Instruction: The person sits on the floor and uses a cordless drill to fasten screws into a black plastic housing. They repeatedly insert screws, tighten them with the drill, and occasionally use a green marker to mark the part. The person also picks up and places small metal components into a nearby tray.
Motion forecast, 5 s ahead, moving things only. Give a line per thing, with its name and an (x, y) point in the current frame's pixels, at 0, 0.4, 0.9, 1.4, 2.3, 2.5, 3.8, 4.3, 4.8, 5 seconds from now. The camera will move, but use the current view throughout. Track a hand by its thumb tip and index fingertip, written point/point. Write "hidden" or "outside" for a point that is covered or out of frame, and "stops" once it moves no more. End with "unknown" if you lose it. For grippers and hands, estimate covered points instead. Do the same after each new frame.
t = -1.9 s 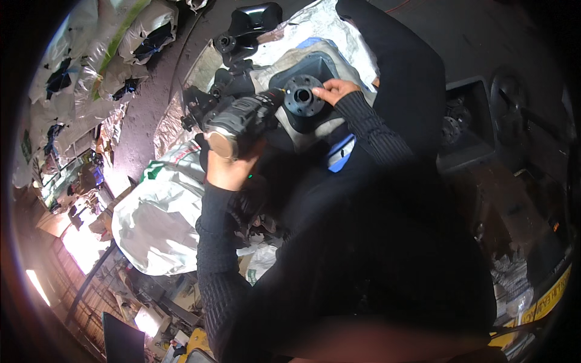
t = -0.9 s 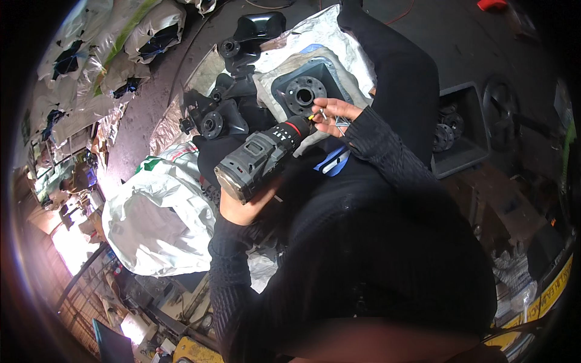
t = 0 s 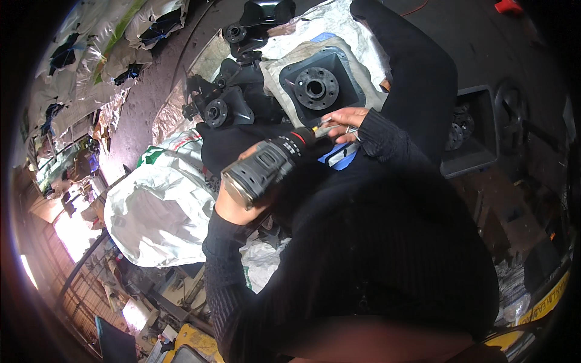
cordless drill: (263, 167) (264, 136) (281, 133) (283, 125) (298, 163) (295, 164) (288, 130) (297, 121) (297, 121) (293, 116)
handful of silver screws: (350, 132) (350, 116) (350, 99) (348, 100) hidden hidden hidden hidden hidden hidden
left hand: (272, 186)/(270, 153) (270, 160)/(266, 129) (271, 159)/(272, 119) (282, 145)/(282, 108) (312, 183)/(308, 151) (307, 183)/(304, 152) (290, 146)/(293, 118) (289, 144)/(299, 106) (292, 149)/(294, 111) (302, 147)/(294, 121)
right hand: (336, 113)/(331, 120) (352, 84)/(342, 90) (330, 93)/(331, 91) (329, 95)/(332, 92) (333, 112)/(327, 102) (333, 116)/(326, 108) (334, 84)/(331, 86) (322, 86)/(323, 94) (323, 87)/(326, 95) (323, 87)/(328, 92)

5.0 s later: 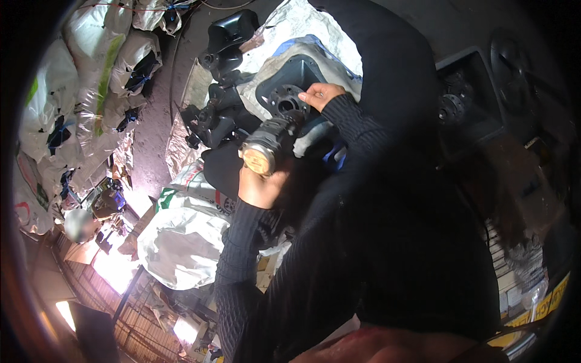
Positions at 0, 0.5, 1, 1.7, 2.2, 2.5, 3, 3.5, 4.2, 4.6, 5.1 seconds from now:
cordless drill: (270, 143) (240, 119) (283, 141) (266, 160) (250, 138) (254, 134) (263, 155) (269, 124) (302, 183) stops
black plastic horn housing with flange: (290, 93) (292, 94) (288, 105) (288, 105) (292, 98) (294, 95) (293, 90) (293, 90) (220, 149) (246, 255) hidden
left hand: (285, 170)/(272, 147) (258, 179)/(242, 154) (293, 198)/(279, 173) (276, 208)/(266, 186) (256, 167)/(243, 143) (259, 155)/(249, 129) (265, 163)/(247, 124) (272, 145)/(257, 115) (250, 226)/(218, 203) (243, 256)/(241, 253) (278, 203)/(253, 196)
right hand: (298, 98)/(306, 100) (309, 81)/(312, 85) (318, 91)/(300, 121) (313, 125)/(310, 128) (315, 93)/(314, 93) (300, 104)/(307, 101) (296, 107)/(300, 107) (299, 104)/(302, 100) (235, 123)/(233, 118) (171, 103)/(170, 121) (140, 57)/(142, 59)

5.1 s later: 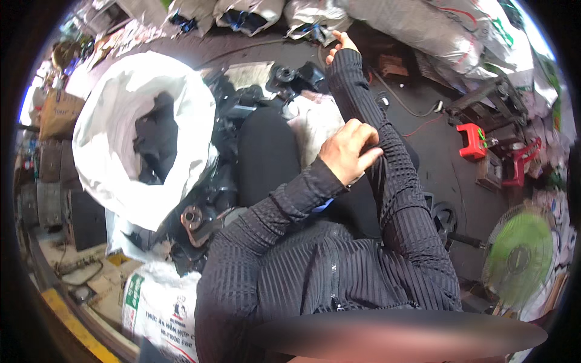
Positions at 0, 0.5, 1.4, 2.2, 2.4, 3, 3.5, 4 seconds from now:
black plastic horn housing: hidden hidden hidden hidden (130, 144) (331, 141) (326, 153) (334, 156)
round black perforated flange: hidden hidden hidden hidden hidden (393, 227) (397, 166) (327, 162)
left hand: (377, 155)/(372, 140) (392, 144)/(387, 138) (380, 224)/(381, 221) (143, 103)/(138, 93) (144, 103)/(140, 88) (333, 166)/(351, 157) (332, 122)/(323, 117) (287, 135)/(285, 122)
right hand: (343, 33)/(334, 32) (414, 47)/(408, 45) (394, 69)/(386, 61) (438, 199)/(435, 192) (406, 215)/(404, 214) (391, 227)/(395, 229) (412, 176)/(410, 176) (342, 162)/(340, 166)

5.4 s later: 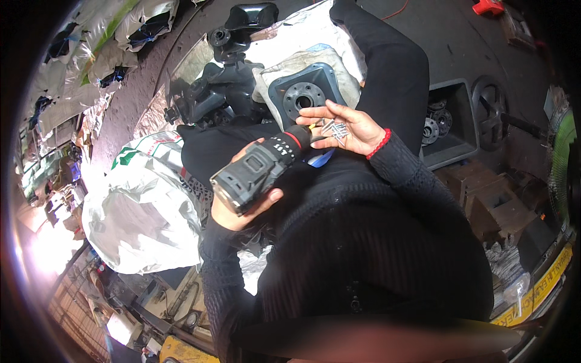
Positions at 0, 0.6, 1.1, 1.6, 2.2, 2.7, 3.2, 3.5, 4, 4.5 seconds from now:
cordless drill: (257, 171) (258, 177) (268, 186) (242, 144) (238, 128) (236, 111) (252, 115) (258, 117) (250, 151) (282, 161)
handful of silver screws: (338, 131) (332, 134) (327, 139) (346, 120) hidden hidden hidden hidden (348, 110) (344, 125)
left hand: (283, 195)/(265, 149) (280, 199)/(259, 157) (283, 200)/(264, 160) (263, 160)/(243, 128) (258, 145)/(243, 123) (251, 129)/(240, 113) (272, 134)/(261, 110) (275, 137)/(257, 110) (275, 172)/(266, 143) (303, 181)/(295, 147)
right hand: (329, 102)/(304, 115) (321, 113)/(313, 115) (314, 117)/(305, 120) (338, 96)/(329, 95) (310, 100)/(313, 107) (307, 93)/(310, 103) (313, 104)/(317, 109) (314, 102)/(320, 109) (345, 89)/(333, 85) (345, 97)/(319, 95)

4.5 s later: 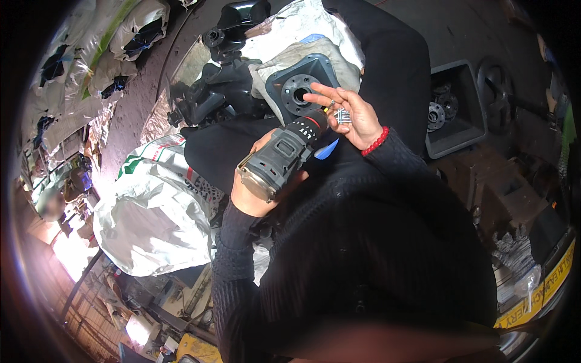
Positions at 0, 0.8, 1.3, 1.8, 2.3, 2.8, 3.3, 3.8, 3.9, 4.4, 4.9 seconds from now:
cordless drill: (281, 158) (250, 124) (254, 94) (270, 77) (270, 90) (267, 104) (214, 106) (263, 160) (259, 159) (247, 159) (257, 164)
black plastic horn housing: (303, 89) (303, 89) (307, 90) (307, 98) (306, 96) (298, 91) (298, 88) (296, 78) stops
round black perforated flange: (300, 94) (304, 98) (303, 99) (293, 100) (288, 103) (294, 102) (298, 79) stops
handful of silver screws: (342, 116) hidden hidden hidden hidden hidden hidden (334, 105) (331, 107) (319, 122) (322, 122)
left hand: (302, 177)/(291, 143) (274, 140)/(257, 113) (273, 118)/(262, 89) (266, 102)/(265, 80) (267, 113)/(260, 90) (280, 129)/(259, 102) (240, 109)/(241, 97) (285, 179)/(264, 137) (283, 177)/(262, 137) (272, 176)/(255, 146) (276, 179)/(261, 148)
right hand: (340, 88)/(315, 87) (321, 82)/(323, 80) (308, 89)/(319, 92) (297, 96)/(309, 97) (299, 95)/(313, 96) (299, 95)/(308, 98) (314, 71)/(318, 75) (333, 74)/(305, 81) (328, 78)/(301, 84) (306, 104)/(293, 105) (310, 98)/(298, 100)

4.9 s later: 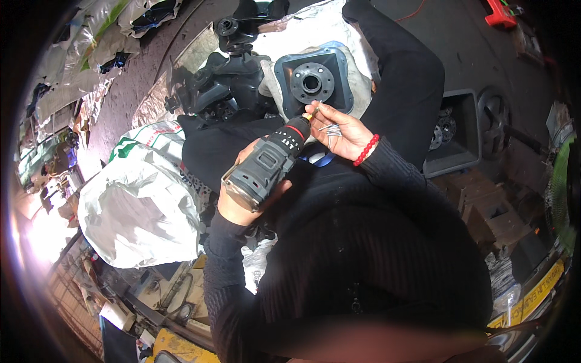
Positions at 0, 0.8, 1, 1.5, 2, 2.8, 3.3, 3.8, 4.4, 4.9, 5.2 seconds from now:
cordless drill: (266, 165) (260, 134) (263, 123) (273, 115) (270, 114) (292, 166) (274, 160) (278, 156) (279, 148) (282, 125) (294, 121)
round black perforated flange: (311, 83) (311, 83) (311, 84) (310, 86) (306, 86) (312, 83) (312, 83) (312, 83) (312, 83) (302, 88) (298, 93)
handful of silver screws: (332, 131) (350, 114) hidden hidden hidden (346, 123) (345, 128) (346, 126) (343, 125) hidden hidden
left hand: (284, 183)/(273, 149) (278, 151)/(264, 118) (263, 149)/(258, 113) (267, 141)/(273, 95) (287, 141)/(280, 112) (308, 187)/(302, 153) (298, 185)/(286, 151) (296, 181)/(289, 151) (298, 174)/(291, 139) (294, 144)/(289, 110) (305, 140)/(299, 105)
right hand: (324, 105)/(312, 105) (346, 95)/(336, 92) (327, 86)/(326, 89) (324, 88)/(323, 92) (322, 86)/(324, 89) (343, 103)/(327, 92) (342, 102)/(326, 107) (338, 104)/(331, 108) (336, 101)/(328, 106) (323, 106)/(321, 107) (307, 112)/(308, 114)

